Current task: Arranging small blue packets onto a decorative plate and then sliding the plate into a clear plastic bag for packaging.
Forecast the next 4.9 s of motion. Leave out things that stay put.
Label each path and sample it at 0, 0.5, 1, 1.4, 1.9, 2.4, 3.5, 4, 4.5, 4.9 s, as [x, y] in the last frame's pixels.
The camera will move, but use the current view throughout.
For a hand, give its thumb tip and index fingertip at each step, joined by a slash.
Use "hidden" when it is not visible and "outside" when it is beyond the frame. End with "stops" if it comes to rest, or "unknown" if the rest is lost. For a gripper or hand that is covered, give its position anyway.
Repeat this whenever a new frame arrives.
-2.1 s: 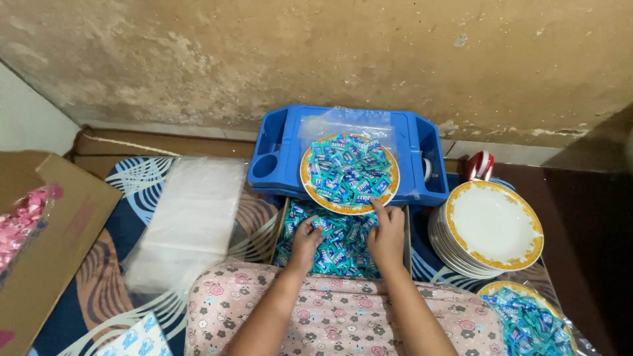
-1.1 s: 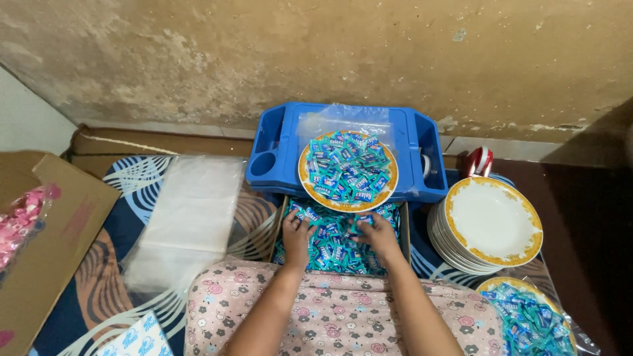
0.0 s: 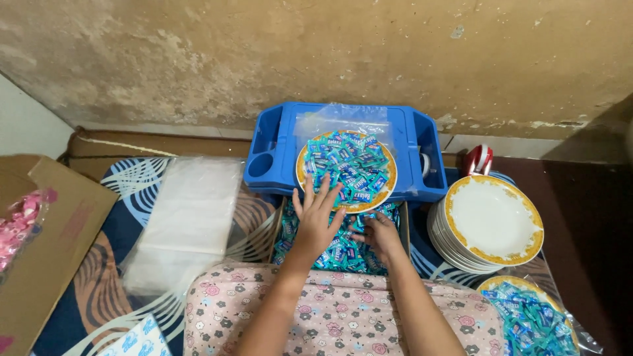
yellow-rimmed plate full of blue packets: [346, 171] [346, 171] [346, 171] [346, 171] [346, 171] [346, 171] [346, 171] [354, 177] [357, 187] [370, 180]
clear plastic bag: [342, 125] [342, 125] [342, 125] [342, 125] [342, 125] [342, 125] [342, 125] [342, 125] [345, 137] [347, 142]
few blue candy packets: [357, 225] [363, 225] [379, 212] [405, 201] [378, 179] hidden hidden hidden hidden hidden
few blue candy packets: hidden hidden [304, 224] [308, 228] [304, 225] [289, 221] hidden hidden hidden hidden
left hand: [344, 206]/[343, 184] [328, 258]/[324, 234] [314, 220]/[311, 210] [309, 230]/[316, 213] [308, 226]/[306, 217] [274, 217]/[280, 208] [310, 192]/[291, 173] [308, 189]/[295, 172] [309, 190]/[294, 178] [334, 220]/[328, 209]
right hand: [366, 220]/[363, 211] [370, 220]/[369, 210] [379, 213]/[381, 206] [402, 203]/[410, 193] [382, 193]/[380, 178] [371, 198]/[373, 179] [401, 190]/[409, 180] [391, 199]/[397, 190] [396, 207]/[400, 198] [401, 206]/[411, 199]

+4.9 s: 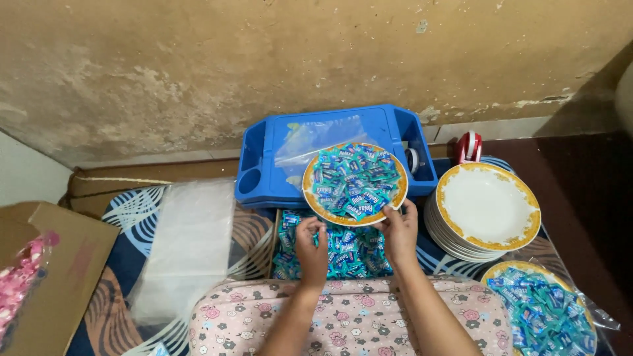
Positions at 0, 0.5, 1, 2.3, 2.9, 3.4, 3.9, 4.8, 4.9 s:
yellow-rimmed plate full of blue packets: [354, 184] [351, 184] [346, 178] [351, 163] [331, 165] [331, 165] [337, 178] [345, 176] [345, 176]
clear plastic bag: [326, 150] [330, 155] [324, 158] [351, 203] [334, 197] [336, 197] [339, 199] [347, 181] [347, 181]
left hand: [324, 228]/[316, 218] [317, 207]/[319, 205] [317, 215]/[320, 213] [309, 275]/[305, 272] [271, 255]/[281, 252] [290, 209]/[299, 208] [287, 214]/[290, 214] [296, 219]/[304, 225] [297, 219]/[305, 228]
right hand: [388, 206]/[398, 197] [383, 204]/[393, 196] [379, 188]/[383, 181] [363, 193]/[380, 172] [415, 264]/[394, 260] [386, 194]/[384, 195] [396, 217]/[393, 221] [394, 223]/[392, 224] [379, 218]/[374, 220]

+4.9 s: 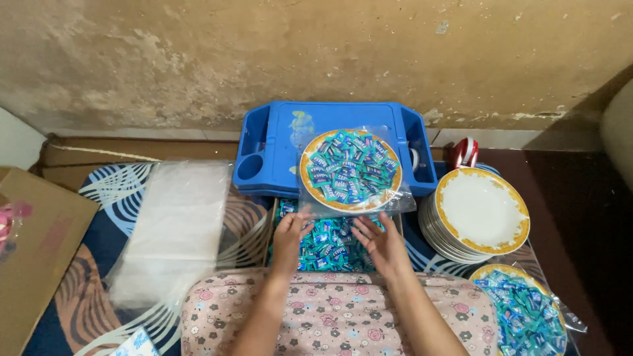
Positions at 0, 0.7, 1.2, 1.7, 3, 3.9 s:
yellow-rimmed plate full of blue packets: [350, 170] [354, 185] [372, 201] [488, 214] [514, 292] [514, 292]
clear plastic bag: [353, 176] [357, 190] [373, 205] [487, 218] [516, 292] [516, 292]
white plate with yellow rim: [482, 211] [482, 211] [482, 211] [482, 211] [482, 211] [477, 192]
left hand: [301, 211]/[308, 220] [287, 223]/[311, 221] [321, 216]/[326, 200] [433, 199]/[435, 181] [428, 199]/[403, 194] [434, 206]/[412, 186]
right hand: [381, 214]/[375, 216] [377, 213]/[386, 200] [399, 245]/[403, 222] [559, 243]/[552, 226] [545, 256]/[569, 249] [502, 219]/[527, 211]

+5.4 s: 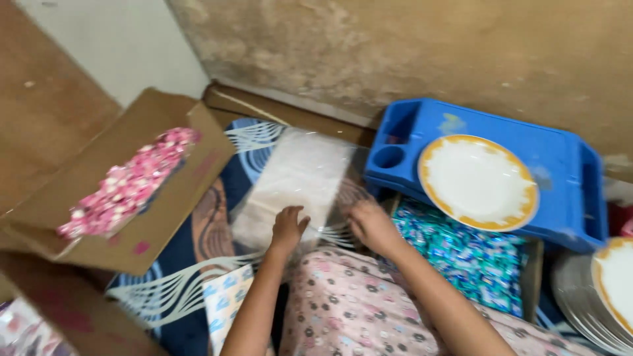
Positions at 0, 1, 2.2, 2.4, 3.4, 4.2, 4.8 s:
white plate with yellow rim: [478, 183] [478, 183] [335, 173] [333, 171] [342, 180] [354, 214] [355, 187]
clear plastic bag: [295, 193] [302, 191] [312, 150] [314, 135] [318, 139] [324, 142] [329, 141]
left hand: [308, 218]/[303, 209] [302, 212]/[303, 215] [289, 191]/[290, 183] [289, 188]/[270, 179] [294, 176]/[296, 170] [299, 182]/[303, 174] [309, 186]/[300, 171]
right hand: [351, 223]/[345, 215] [334, 203]/[329, 201] [376, 183]/[385, 166] [379, 183]/[380, 175] [365, 194]/[376, 185] [397, 208]/[388, 208] [382, 200]/[389, 191]

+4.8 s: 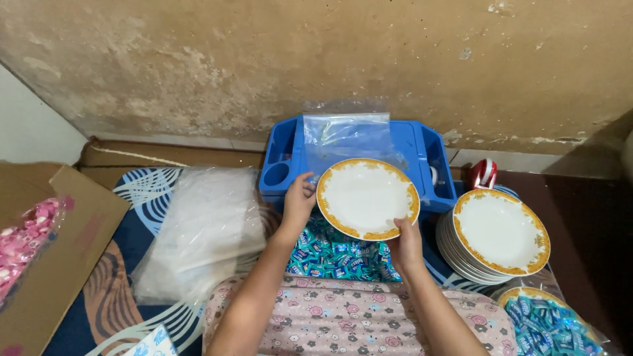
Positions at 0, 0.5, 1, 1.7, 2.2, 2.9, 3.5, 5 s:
white plate with yellow rim: [368, 199] [366, 189] stops
clear plastic bag: [346, 148] [358, 143] stops
left hand: [320, 192]/[313, 176] [311, 197]/[303, 179] [343, 276]/[333, 248] [316, 236]/[318, 233] [316, 237]/[315, 227] [317, 239]/[316, 226] [314, 240]/[313, 227] [323, 239]/[328, 229]
right hand: [397, 216]/[405, 206] [381, 212]/[394, 205] [370, 267]/[383, 235] [370, 240]/[372, 231] [376, 238]/[373, 230] [374, 239]/[369, 228] [377, 238]/[370, 228] [369, 243]/[366, 231]

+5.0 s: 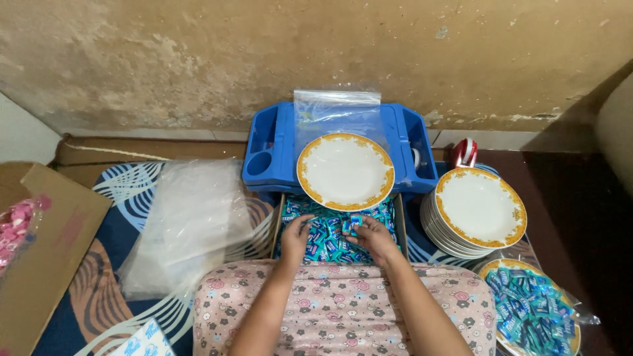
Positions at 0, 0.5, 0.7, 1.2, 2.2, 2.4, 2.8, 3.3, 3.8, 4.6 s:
pair of blue candy packets: [351, 225] [342, 233] [347, 219] [351, 184] stops
pair of blue candy packets: [307, 226] [314, 227] [312, 226] [307, 222] [291, 217] [291, 217] [291, 218] [287, 196] [343, 196] [340, 189]
left hand: [310, 226]/[314, 216] [313, 230]/[318, 223] [316, 231]/[317, 223] [312, 227]/[311, 218] [298, 219]/[293, 211] [298, 219]/[293, 211] [298, 219]/[293, 211] [287, 199]/[280, 192] [343, 197]/[346, 191] [326, 242]/[329, 227]
right hand: [356, 227]/[352, 215] [347, 238]/[342, 232] [348, 225]/[349, 211] [391, 196]/[385, 188] [363, 220]/[357, 202] [363, 223]/[359, 203] [363, 219]/[360, 208] [362, 215]/[361, 213] [368, 216]/[366, 211] [367, 221]/[371, 207]

